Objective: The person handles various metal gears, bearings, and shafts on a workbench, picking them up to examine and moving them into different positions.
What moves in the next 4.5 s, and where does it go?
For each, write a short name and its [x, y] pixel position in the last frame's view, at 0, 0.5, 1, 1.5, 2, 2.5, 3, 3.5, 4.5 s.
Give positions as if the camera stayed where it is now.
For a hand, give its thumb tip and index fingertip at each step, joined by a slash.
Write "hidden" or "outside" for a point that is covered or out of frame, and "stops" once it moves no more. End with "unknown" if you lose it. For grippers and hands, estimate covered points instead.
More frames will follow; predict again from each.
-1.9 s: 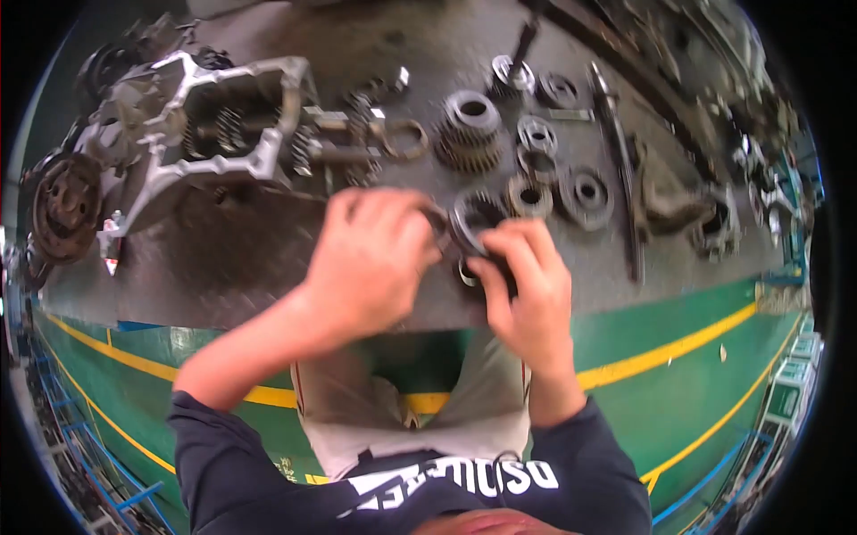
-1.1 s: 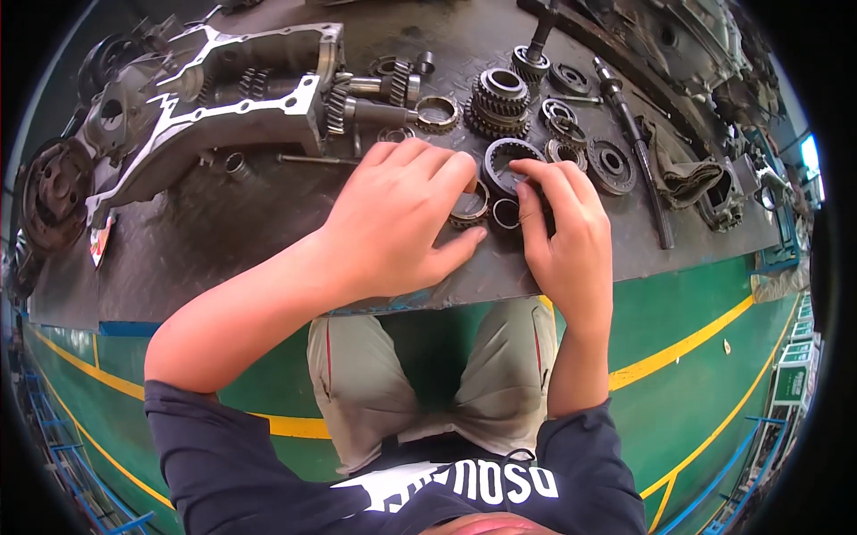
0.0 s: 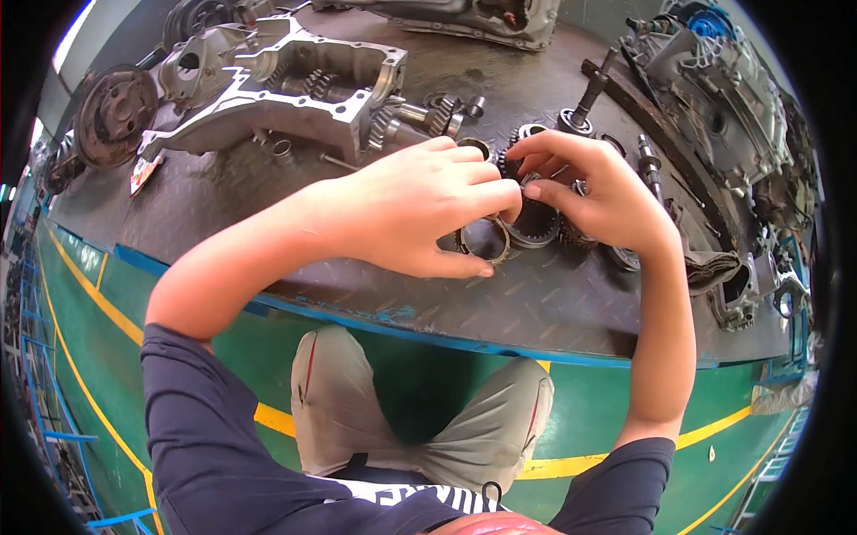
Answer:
small needle roller bearing: [530, 181] [536, 161] [536, 160] [496, 191] [473, 177] hidden hidden hidden [490, 200]
brass synchronizer ring: [482, 239] [468, 219] [464, 199] [476, 170] [506, 173] [536, 211] [532, 212] [541, 204] [530, 223]
left hand: [474, 267]/[499, 218] [464, 240]/[495, 191] [460, 215]/[480, 184] [461, 170]/[467, 154] [469, 182]/[484, 162] [452, 190]/[487, 178] [449, 201]/[484, 184] [455, 202]/[455, 195] [467, 210]/[496, 187]
right hand: [535, 193]/[519, 164] [540, 187]/[529, 144] [534, 178]/[521, 137] [503, 210]/[487, 160] [521, 188]/[516, 167] [547, 194]/[532, 179] [539, 201]/[529, 184] [548, 184]/[540, 170] [550, 228]/[531, 192]

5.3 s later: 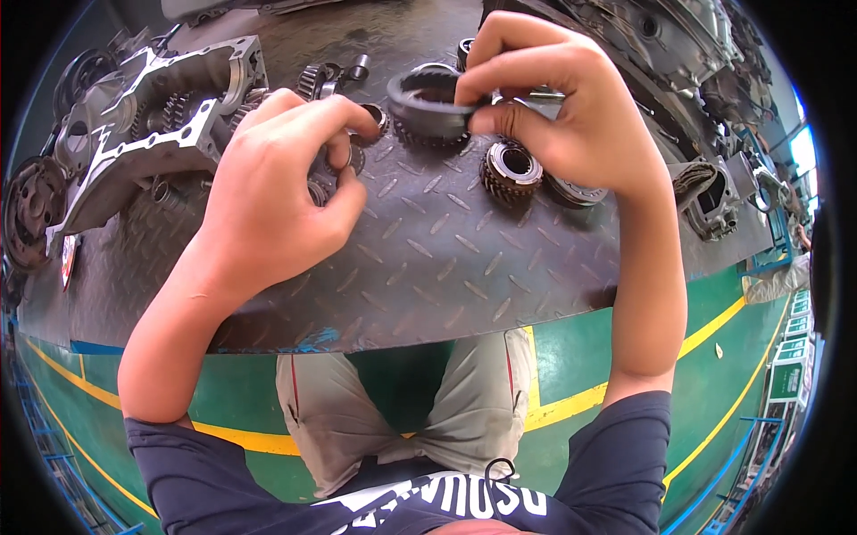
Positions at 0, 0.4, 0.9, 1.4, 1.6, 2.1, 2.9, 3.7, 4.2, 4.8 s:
steel synchronizer sleeve with internal teeth: [437, 104] [417, 108] [411, 101] [392, 129] [428, 53] [446, 167] [436, 205] stops
brass synchronizer ring: [429, 154] [421, 137] [413, 125] [382, 149] [395, 170] [371, 162] [349, 111] [374, 83] stops
left hand: [330, 170]/[358, 134] [361, 172]/[354, 103] [368, 164]/[357, 92] [335, 128]/[326, 130] [348, 144]/[342, 147] [331, 148]/[330, 135] [314, 81]/[351, 37] [343, 56]/[339, 28] [425, 230]/[472, 169] [398, 215]/[466, 163]
right hand: [476, 127]/[464, 104] [463, 118]/[445, 105] [452, 122]/[440, 102] [401, 135]/[397, 130] [442, 85]/[444, 74] [466, 194]/[472, 168] [434, 117]/[432, 107] [439, 80]/[431, 78] [465, 66]/[456, 63] [464, 77]/[460, 71]

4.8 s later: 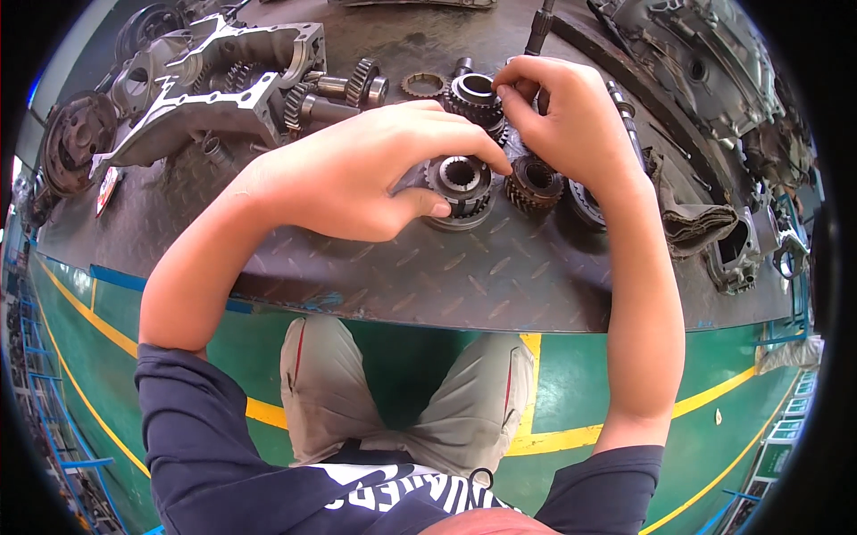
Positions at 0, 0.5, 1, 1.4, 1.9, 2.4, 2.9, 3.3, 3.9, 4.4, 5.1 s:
left hand: [424, 206]/[493, 169] [444, 215]/[495, 150] [436, 209]/[482, 158] [428, 208]/[484, 159] [457, 215]/[480, 148] [447, 210]/[485, 152] [423, 203]/[487, 156] [410, 198]/[493, 156] [450, 179]/[463, 142] [455, 199]/[449, 145] [427, 190]/[456, 167]
right hand: [507, 92]/[505, 86] [507, 92]/[503, 82] [498, 102]/[487, 88] [500, 104]/[489, 90] [497, 105]/[489, 90] [504, 111]/[494, 98] [503, 112]/[493, 99] [502, 111]/[492, 98] [497, 105]/[490, 91] [476, 184]/[479, 159] [493, 219]/[490, 187]

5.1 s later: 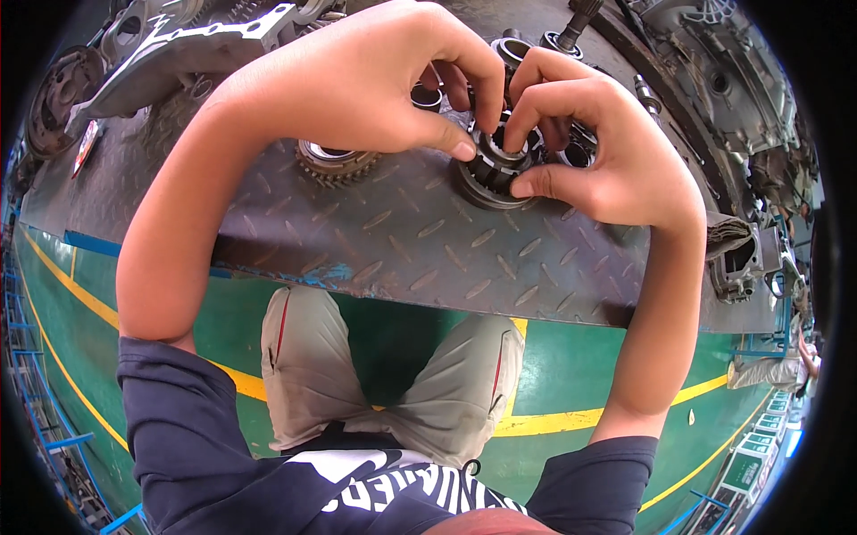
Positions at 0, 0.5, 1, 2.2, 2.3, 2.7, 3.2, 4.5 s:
steel synchronizer sleeve with internal teeth: [494, 179] [494, 179] [494, 179] [491, 136] [491, 136] [492, 136] [483, 145] [480, 144]
splined steel synchronizer hub: [499, 152] [506, 151] [500, 161] [482, 142] stops
left hand: [466, 154]/[500, 133] [456, 140]/[493, 109] [466, 154]/[488, 120] [456, 173]/[465, 142] [457, 174]/[465, 143] [456, 176]/[465, 144] [452, 180]/[494, 106] [452, 175]/[466, 110]
right hand: [524, 196]/[526, 160] [510, 203]/[529, 161] [540, 176]/[527, 137] [610, 136]/[552, 91] [606, 137]/[554, 94] [599, 140]/[554, 94] [605, 145]/[557, 104] [524, 137]/[505, 114]

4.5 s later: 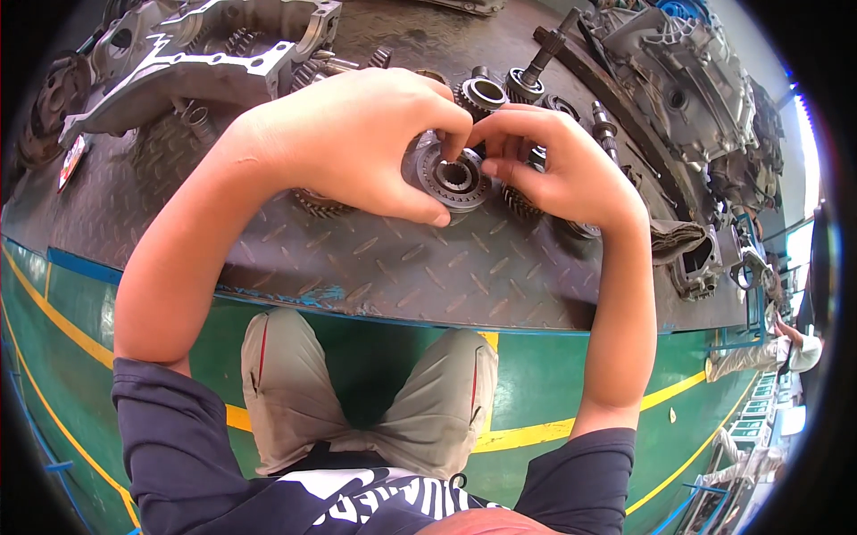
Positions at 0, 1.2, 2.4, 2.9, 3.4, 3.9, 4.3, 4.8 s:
steel synchronizer sleeve with internal teeth: [453, 178] [452, 180] [458, 209] stops
splined steel synchronizer hub: [454, 175] [453, 177] [459, 206] stops
dark synchronizer hub and sleeve assembly: [561, 110] [563, 114] [582, 90] [500, 122] [488, 119] [497, 107] [496, 99] [470, 111]
brass synchronizer ring: hidden hidden [408, 108] [408, 108] [408, 108] [437, 71] [460, 46] [466, 64]
left hand: [429, 206]/[441, 148] [432, 214]/[464, 156] [438, 247]/[452, 196] [435, 154]/[441, 118] [404, 87]/[413, 71] [416, 133]/[393, 124] [449, 58]/[432, 65] [470, 82]/[470, 54]
right hand: [490, 169]/[474, 149] [575, 129]/[566, 99] [609, 74]/[583, 74] [494, 129]/[491, 129] [490, 106]/[494, 115] [507, 81]/[492, 100] [521, 76]/[489, 87] [499, 90]/[464, 100]

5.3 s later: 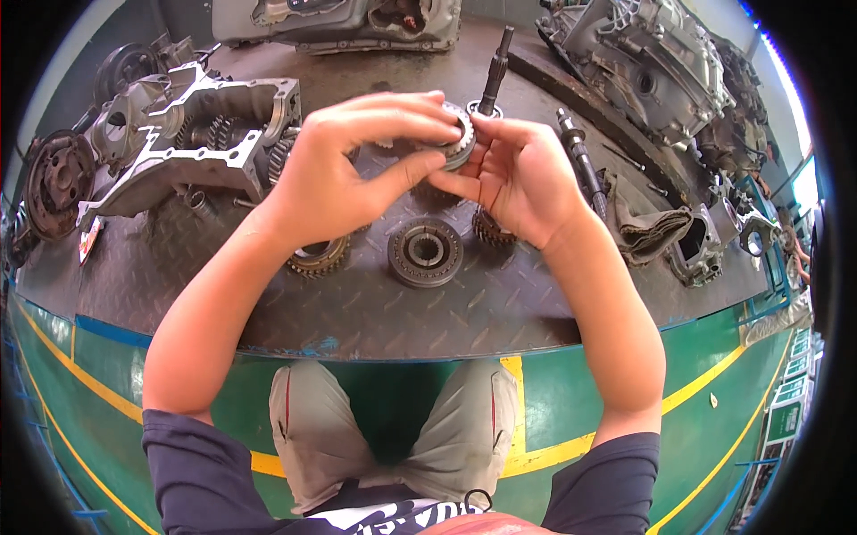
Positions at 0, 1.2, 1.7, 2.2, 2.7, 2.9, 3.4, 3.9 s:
brass synchronizer ring: hidden hidden [399, 136] [428, 60] [470, 90] [460, 103] [463, 98] hidden
dark synchronizer hub and sleeve assembly: [446, 139] [446, 92] [475, 83] [472, 86] [496, 123] [496, 126] [493, 116] [457, 96]
brass synchronizer ring: [439, 131] [428, 128] [480, 89] hidden hidden hidden hidden [443, 97]
left hand: [426, 158]/[451, 127] [408, 125]/[416, 67] [393, 143]/[392, 123] [422, 63]/[419, 63] [461, 128]/[454, 102] [457, 142]/[467, 72] [459, 133]/[471, 79] [445, 102]/[452, 100]
right hand: [477, 108]/[432, 114] [486, 118]/[481, 67] [489, 89]/[478, 71] [477, 107]/[449, 85] [478, 105]/[456, 99] [484, 102]/[456, 98] [484, 111]/[463, 98] [479, 92]/[458, 86]

